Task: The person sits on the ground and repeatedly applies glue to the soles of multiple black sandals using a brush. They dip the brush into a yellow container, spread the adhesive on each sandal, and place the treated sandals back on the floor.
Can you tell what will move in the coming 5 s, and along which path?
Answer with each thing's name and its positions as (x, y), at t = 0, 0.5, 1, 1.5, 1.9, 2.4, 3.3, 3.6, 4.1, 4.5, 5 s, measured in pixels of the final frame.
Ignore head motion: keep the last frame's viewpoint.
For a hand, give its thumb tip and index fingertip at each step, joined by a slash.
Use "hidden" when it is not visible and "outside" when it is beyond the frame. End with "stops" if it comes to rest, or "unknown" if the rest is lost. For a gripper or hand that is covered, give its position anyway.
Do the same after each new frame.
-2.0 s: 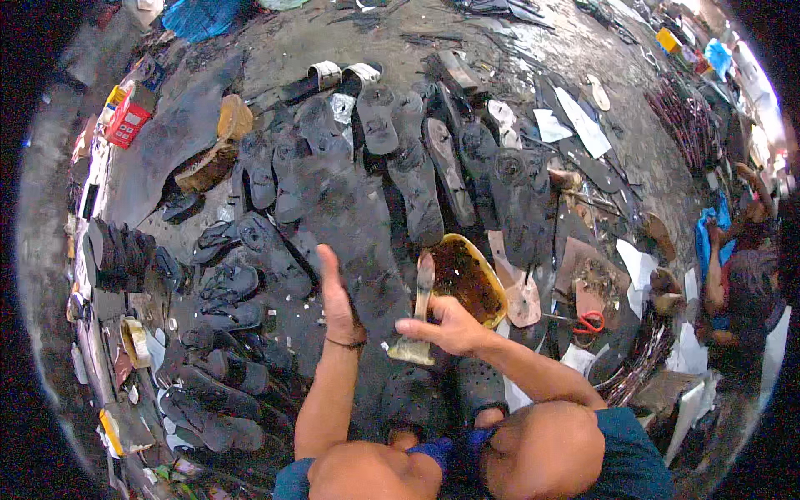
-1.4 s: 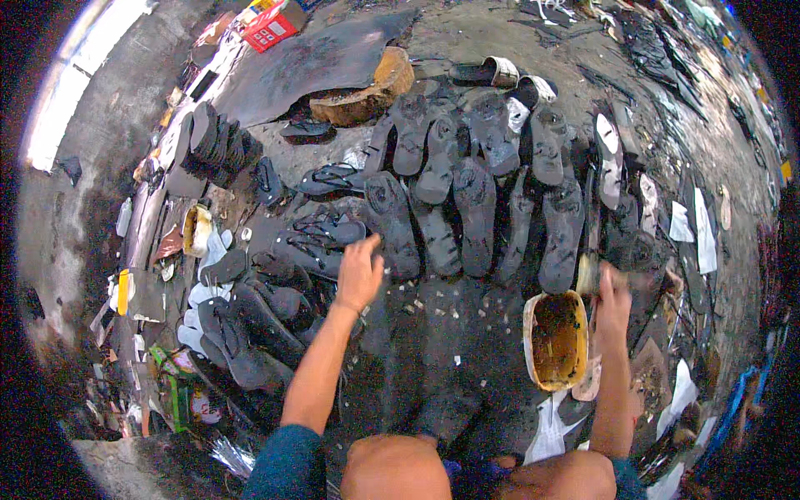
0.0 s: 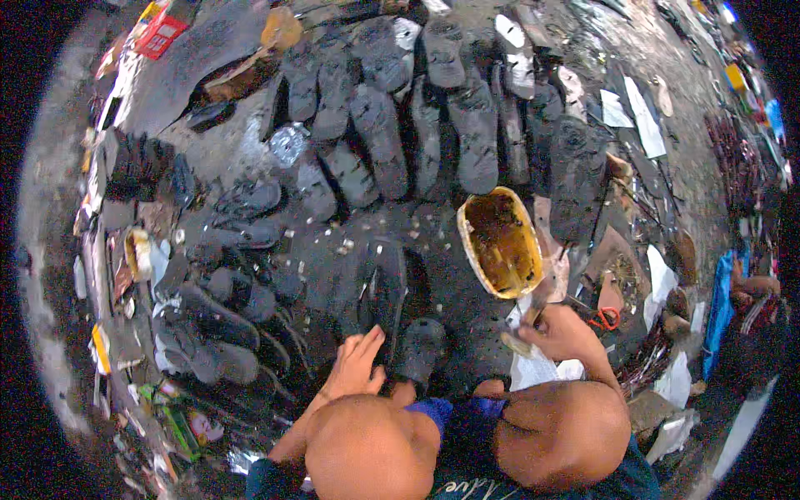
wooden-handled glue brush: (525, 327) (484, 238) (475, 205) (482, 226) (427, 263) (437, 259) (506, 107) (551, 257) (607, 123) (575, 163) (562, 212)
black sandal: (381, 294) (394, 251) (396, 261) (390, 320) (370, 204) (367, 200) (474, 49) stops
black sandal: (182, 179) (182, 179) (182, 179) (182, 179) (182, 179) (182, 179) (182, 179) (182, 179) (182, 179) (176, 181) (193, 165)
left hand: (377, 369)/(377, 335) (381, 237)/(389, 226) (385, 254)/(412, 244) (355, 285)/(401, 284) (337, 227)/(397, 223) (334, 210)/(386, 206) (347, 297)/(344, 278) (321, 273)/(320, 263) (208, 210)/(201, 203) (190, 197)/(191, 179) (218, 131)/(217, 116)
right hand: (521, 328)/(526, 316) (462, 256)/(466, 236) (438, 239)/(443, 225) (471, 230)/(455, 226) (419, 264)/(423, 250) (427, 257)/(430, 241) (501, 90)/(503, 103) (545, 211)/(539, 206) (610, 99)/(602, 101) (570, 124)/(571, 132) (566, 181)/(568, 182)

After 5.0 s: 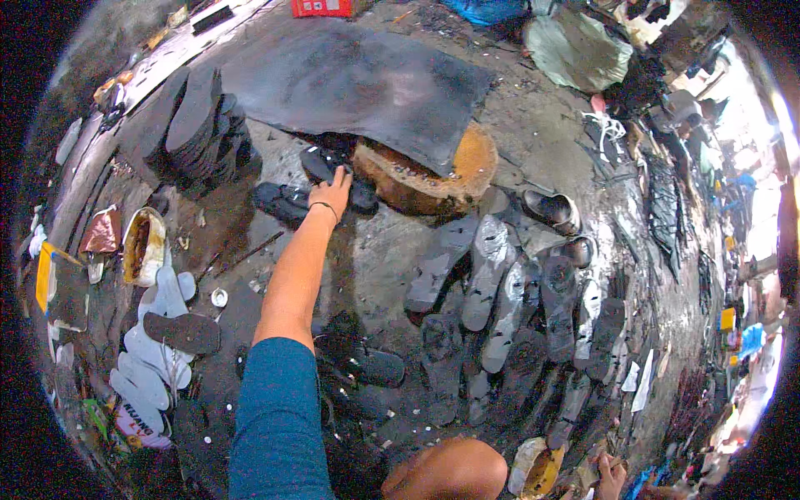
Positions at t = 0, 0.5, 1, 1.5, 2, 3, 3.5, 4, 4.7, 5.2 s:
wooden-handled glue brush: (590, 472) (624, 443) (556, 455) (552, 481) (544, 493) (557, 465) (547, 470) (537, 486) (536, 474) (549, 467)
black sandal: (340, 181) (360, 217) (430, 481) (419, 458) (418, 444) (480, 470) (458, 493) (505, 430) (467, 364) (387, 301)
black sandal: (282, 203) (295, 227) (417, 487) stops
left hand: (339, 198)/(348, 177) (324, 255)/(344, 232) outside/(391, 495) (416, 479)/(405, 459) (432, 448)/(424, 426) (470, 465)/(463, 443) (438, 489)/(466, 488) (486, 449)/(503, 444) (449, 373)/(475, 362) (381, 418)/(372, 398)
right hand: (603, 460)/(600, 457) (637, 432)/(634, 431) (552, 459)/(553, 449) (540, 490)/(548, 483) outside/(540, 488) (549, 470)/(546, 459) (547, 473)/(542, 463) (529, 495)/(531, 483) (525, 478)/(527, 469) (543, 469)/(550, 461)

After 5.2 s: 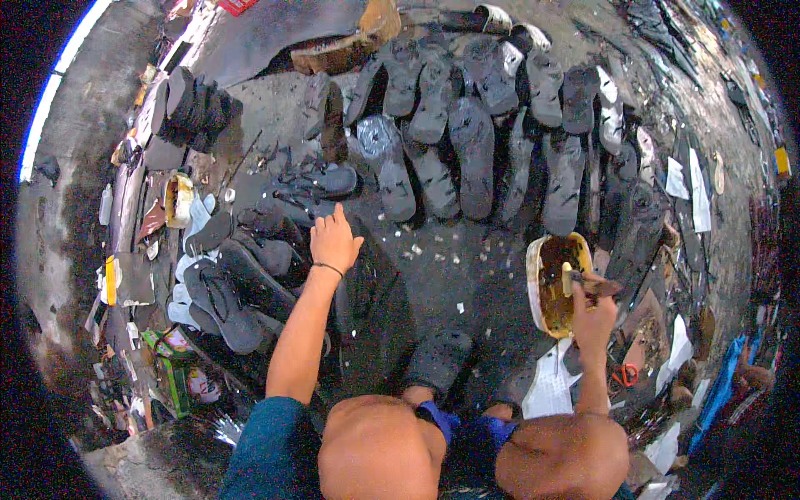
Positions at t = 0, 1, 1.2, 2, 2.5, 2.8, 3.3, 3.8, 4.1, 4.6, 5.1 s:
wooden-handled glue brush: (585, 285) (576, 331) (570, 312) (531, 277) (499, 327) (501, 314) (520, 260) (519, 265) (506, 266) (553, 231) (535, 239)
black sandal: (356, 287) (463, 284) (462, 277) (473, 268) (420, 276) (470, 239) (491, 202) (486, 202) (486, 202) (466, 188) (469, 198)
left hand: (357, 232)/(342, 211) (450, 320)/(443, 297) (481, 310)/(474, 271) (448, 235)/(476, 235) (366, 217)/(416, 204) (380, 230)/(429, 223) (460, 240)/(459, 221) (471, 240)/(469, 217) (475, 240)/(472, 219) (419, 199)/(476, 212) (417, 195)/(472, 212)
right hand: (575, 287)/(584, 277) (566, 339)/(571, 329) (558, 320)/(563, 308) (519, 265)/(531, 250) (491, 318)/(484, 310) (482, 319)/(478, 309) (499, 285)/(506, 265) (497, 274)/(500, 258) (492, 279)/(497, 260) (521, 236)/(527, 225) (515, 244)/(520, 234)

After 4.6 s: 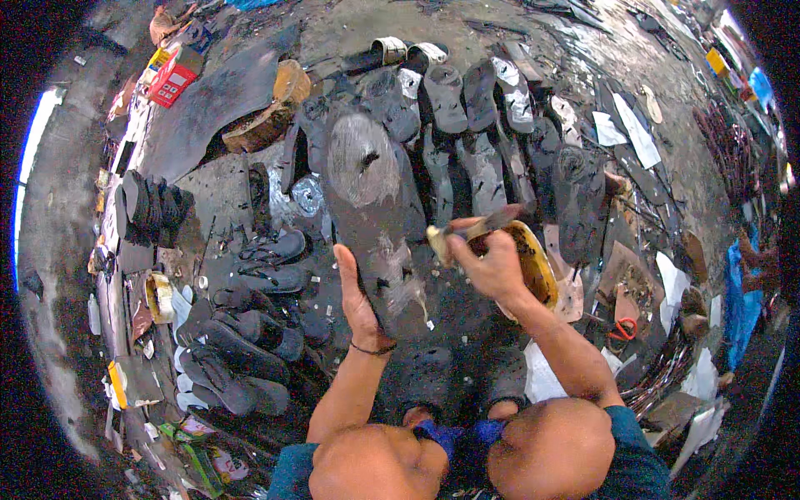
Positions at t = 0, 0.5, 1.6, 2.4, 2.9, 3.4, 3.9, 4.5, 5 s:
wooden-handled glue brush: (472, 230) (459, 243) (503, 280) (565, 291) (542, 325) (477, 248) (452, 258) (451, 280) (449, 238)
black sandal: (375, 222) (382, 231) (261, 187) stops
black sandal: (222, 381) (222, 381) (222, 381) (209, 345) (415, 318) (424, 292) (402, 279) (398, 320) (395, 229)
left hand: (339, 246)/(394, 240) (336, 244)/(389, 241) (244, 218)/(261, 218) (212, 393)/(195, 360) (420, 365)/(401, 336) (398, 267)/(421, 260) (377, 280)/(401, 269) (362, 325)/(401, 316) (352, 250)/(407, 247)
right hand: (443, 246)/(447, 234) (441, 255)/(444, 244) (490, 285)/(493, 272) (555, 307)/(569, 294) (531, 337)/(542, 312) (464, 261)/(470, 239) (437, 269)/(440, 257) (437, 290)/(435, 281) (423, 275)/(425, 260)

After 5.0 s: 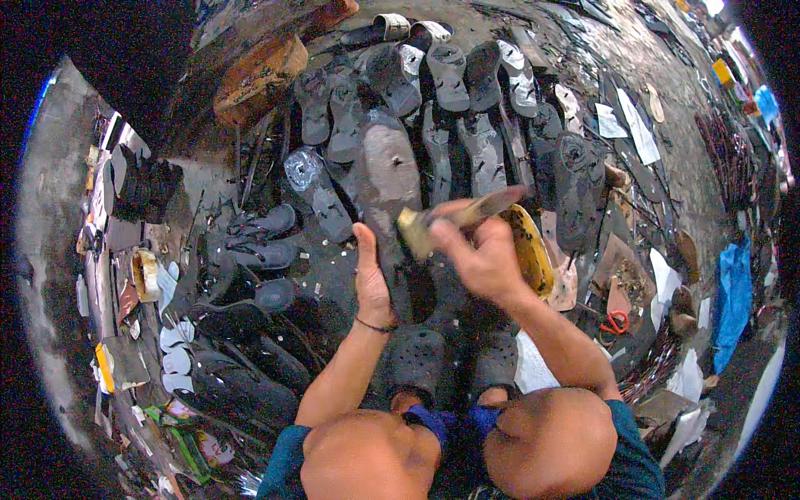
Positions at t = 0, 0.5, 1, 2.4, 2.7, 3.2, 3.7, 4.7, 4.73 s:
wooden-handled glue brush: (452, 217) (466, 239) (558, 256) (457, 223) (479, 209) (470, 241) (450, 236) (467, 256) (477, 257)
black sandal: (394, 206) (365, 197) (286, 126) stops
black sandal: hidden hidden hidden (427, 289) (444, 282) (416, 319) (359, 221) (305, 174) (298, 170)
left hand: (348, 226)/(405, 225) (329, 195)/(362, 186) (283, 243)/(256, 224) (387, 246)/(415, 237) (389, 260)/(411, 250) (362, 289)/(390, 286) (339, 232)/(385, 222) (307, 188)/(328, 186) (303, 196)/(313, 192)
right hand: (423, 255)/(425, 239) (440, 258)/(442, 245) (544, 259)/(552, 251) (447, 233)/(453, 217) (442, 238)/(451, 223) (473, 239)/(457, 237) (428, 256)/(432, 242) (462, 262)/(462, 249) (470, 262)/(470, 249)

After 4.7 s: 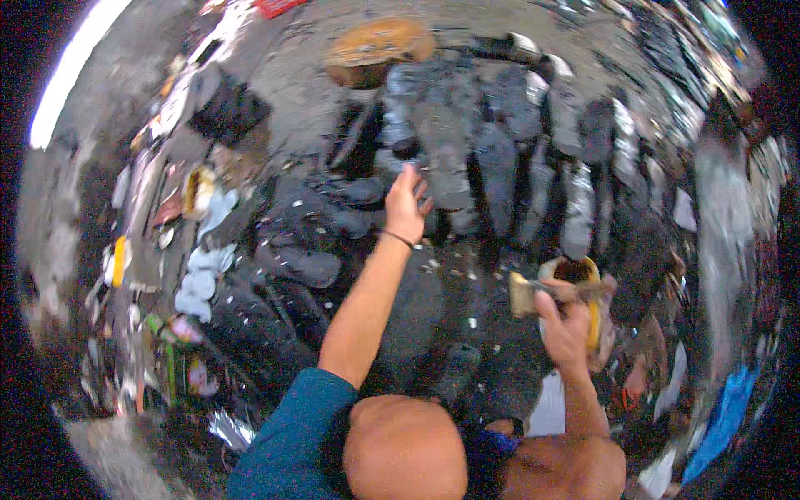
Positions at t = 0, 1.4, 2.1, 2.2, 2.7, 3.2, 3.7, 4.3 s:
wooden-handled glue brush: (554, 292) (543, 257) (534, 285) (574, 273) (562, 265) (570, 267) (593, 301) (585, 336)
black sandal: (444, 150) (508, 156) stops
black sandal: hidden (487, 283) (489, 286) (448, 325) (484, 229) (485, 227) (518, 163) (518, 163)
left hand: (418, 174)/(423, 174) (469, 255)/(495, 257) (463, 264)/(484, 262) (424, 305)/(456, 318) (459, 219)/(491, 231) (454, 217)/(496, 222) (439, 201)/(433, 178) (419, 310)/(415, 294)
right hand: (548, 294)/(550, 283) (530, 264)/(538, 251) (537, 281)/(531, 269) (576, 271)/(562, 265) (544, 266)/(545, 260) (551, 265)/(554, 261) (572, 296)/(577, 289) (572, 347)/(583, 351)

